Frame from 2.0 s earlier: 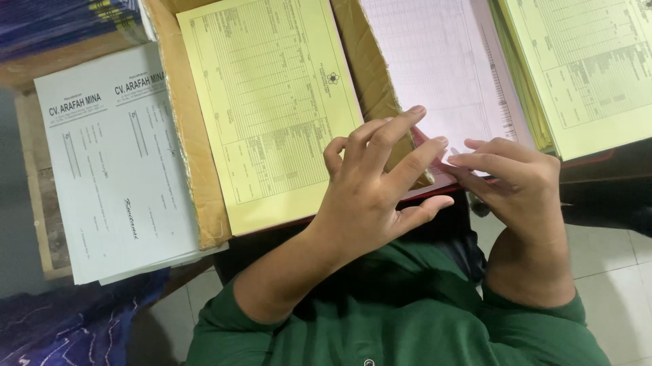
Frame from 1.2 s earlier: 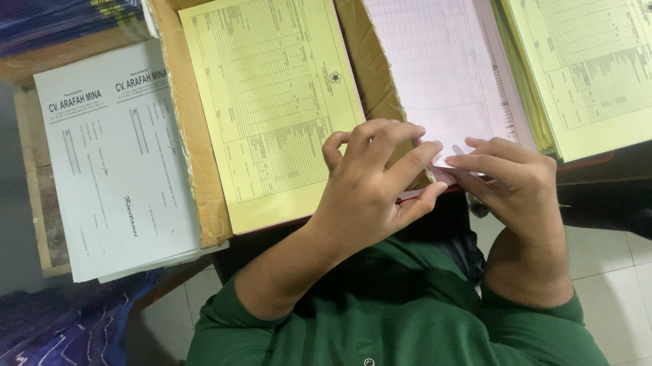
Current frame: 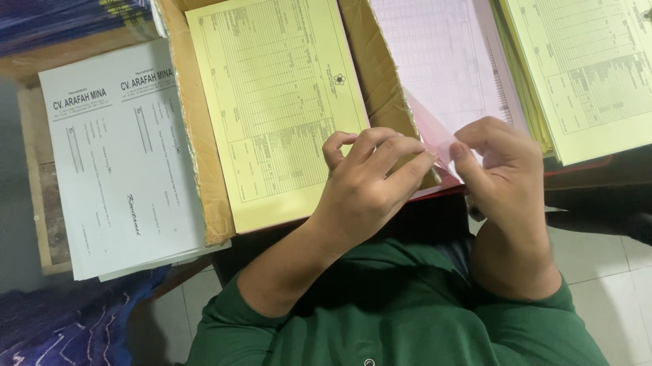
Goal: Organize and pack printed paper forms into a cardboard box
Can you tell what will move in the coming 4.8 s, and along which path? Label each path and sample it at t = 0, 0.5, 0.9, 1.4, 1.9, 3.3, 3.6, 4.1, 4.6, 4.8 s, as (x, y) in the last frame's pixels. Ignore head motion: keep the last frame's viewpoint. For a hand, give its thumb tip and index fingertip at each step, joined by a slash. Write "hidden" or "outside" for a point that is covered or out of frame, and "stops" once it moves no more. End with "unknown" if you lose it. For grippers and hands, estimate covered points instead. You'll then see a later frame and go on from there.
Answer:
pink sheet with faint print: (446, 73) (367, 90) (277, 136) (258, 121) (262, 112) stops
left hand: (421, 152)/(425, 162) (360, 198)/(377, 189) (262, 208)/(252, 206) (215, 254)/(171, 201) (183, 267)/(140, 183) (221, 269)/(149, 207) (197, 263)/(174, 225) (196, 229)/(170, 197) (241, 211)/(193, 169) (235, 199)/(194, 163)
right hand: (451, 142)/(451, 156) (374, 231)/(377, 233) (364, 203)/(359, 209) (329, 230)/(324, 217) (457, 170)/(468, 96) (320, 223)/(287, 159) (322, 244)/(285, 181) (332, 231)/(306, 192) (330, 219)/(307, 177) (328, 218)/(306, 179)

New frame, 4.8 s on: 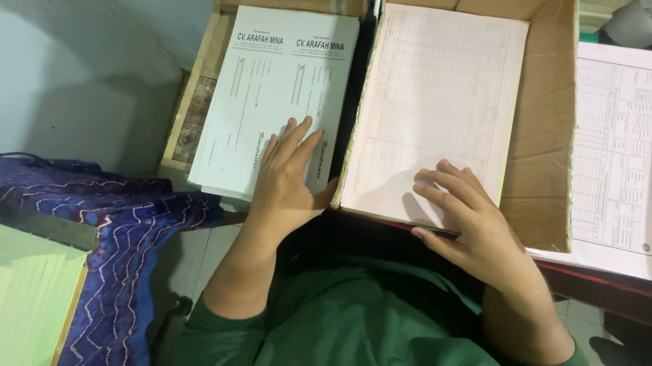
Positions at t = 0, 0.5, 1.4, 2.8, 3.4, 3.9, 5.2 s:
white CV. Arafah Mina receipt sheet: (277, 103) (275, 105) (278, 108) (273, 119) (271, 119) (266, 115) (311, 157)
left hand: (341, 177)/(322, 131) (336, 179)/(323, 133) (298, 170)/(287, 164) (300, 176)/(288, 164) (288, 200)/(286, 166) (275, 194)/(272, 188) (382, 221)/(371, 210)
right hand: (416, 232)/(415, 189) (417, 232)/(415, 191) (418, 230)/(417, 188) (419, 230)/(418, 190) (420, 230)/(418, 190) (419, 227)/(418, 194) (383, 283)/(402, 210)

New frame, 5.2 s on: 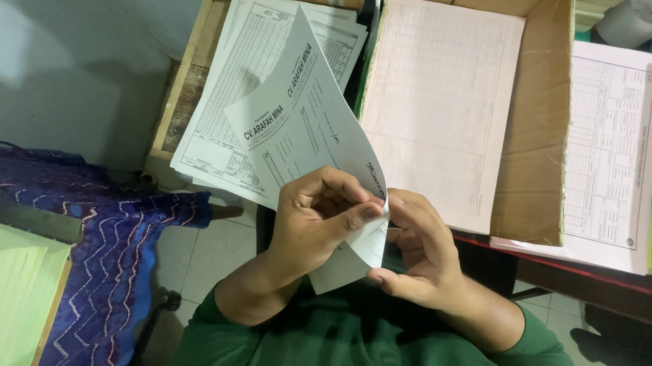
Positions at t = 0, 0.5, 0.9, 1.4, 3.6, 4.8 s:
white CV. Arafah Mina receipt sheet: (306, 147) (305, 148) (305, 144) (309, 139) (424, 117) (424, 117)
white TOP ruled form: hidden hidden (402, 234) (394, 197) hidden (326, 175)
left hand: (376, 214)/(365, 203) (372, 209)/(368, 199) (380, 220)/(370, 200) (382, 225)/(375, 196) (383, 264)/(393, 239) (287, 245)/(294, 235)
right hand: (376, 276)/(396, 203) (377, 274)/(392, 199) (374, 278)/(418, 204) (398, 230)/(416, 223) unknown

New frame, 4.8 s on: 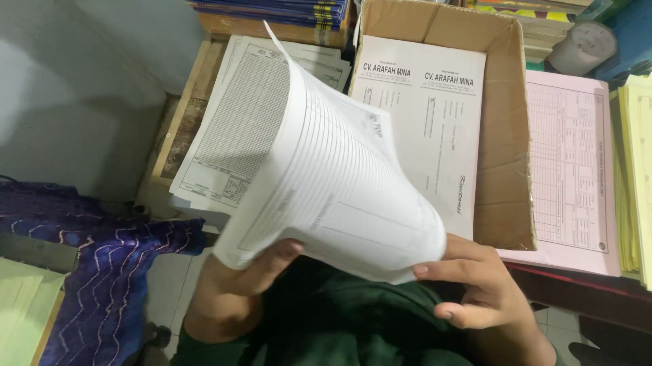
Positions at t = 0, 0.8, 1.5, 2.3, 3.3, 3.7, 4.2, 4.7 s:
white TOP ruled form: (331, 188) (234, 132) (265, 124) (288, 130) stops
yellow printed form: (642, 178) (642, 178) (642, 178) (642, 178) (642, 178) outside outside outside
left hand: (291, 259)/(299, 248) (178, 179)/(113, 165) (220, 186)/(165, 155) (262, 185)/(245, 163) (376, 226)/(379, 217) stops
right hand: (441, 310)/(420, 277) (501, 336)/(469, 287) (581, 302)/(595, 267) (649, 256)/outside outside outside outside outside

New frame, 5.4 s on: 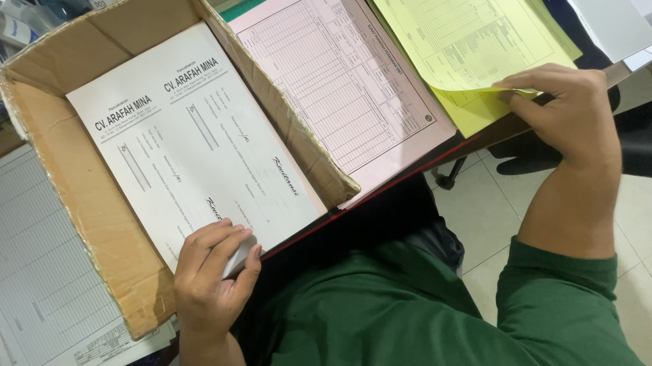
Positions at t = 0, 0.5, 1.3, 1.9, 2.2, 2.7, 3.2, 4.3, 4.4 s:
yellow printed form: (467, 30) (462, 31) (227, 122) (225, 153) (228, 146) (235, 132) stops
left hand: (256, 243)/(247, 235) (277, 242)/(260, 225) (220, 293)/(205, 291) (233, 251)/(238, 257) (227, 252)/(232, 263) (231, 288)/(123, 292) (258, 273)/(149, 255) (239, 284)/(122, 273) (232, 291)/(117, 278)
right hand: (509, 90)/(502, 82) (478, 102)/(471, 124) (267, 254)/(262, 252) (286, 248)/(271, 244) (313, 211)/(312, 213) (368, 175)/(375, 142) (375, 181)/(390, 122) (392, 173)/(396, 160) (394, 171)/(398, 161)

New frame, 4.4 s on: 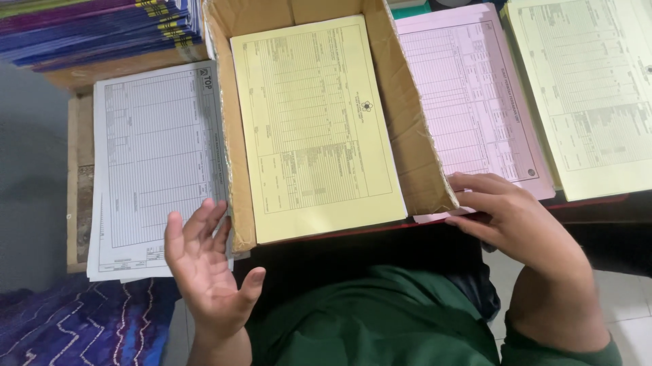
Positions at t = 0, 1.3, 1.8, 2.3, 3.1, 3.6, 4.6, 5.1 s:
white TOP ruled form: (161, 160) (161, 160) (161, 160) (161, 160) (161, 160) (156, 166) (111, 138) (293, 149)
pink printed form: (467, 107) (476, 108) (471, 105) (473, 133) (274, 153) (285, 134) (294, 136) (294, 136)
left hand: (261, 270)/(176, 217) (228, 262)/(185, 234) (188, 226)/(176, 216) (191, 238)/(176, 219) (216, 250)/(175, 201) (205, 229)/(192, 207) (81, 250)/(75, 253) (360, 229)/(360, 234)
right hand: (450, 222)/(458, 214) (460, 210)/(449, 198) (483, 180)/(493, 167) (506, 167)/(494, 157) (318, 244)/(299, 233) (291, 227)/(279, 220) (350, 246)/(342, 233) (450, 232)/(447, 233)

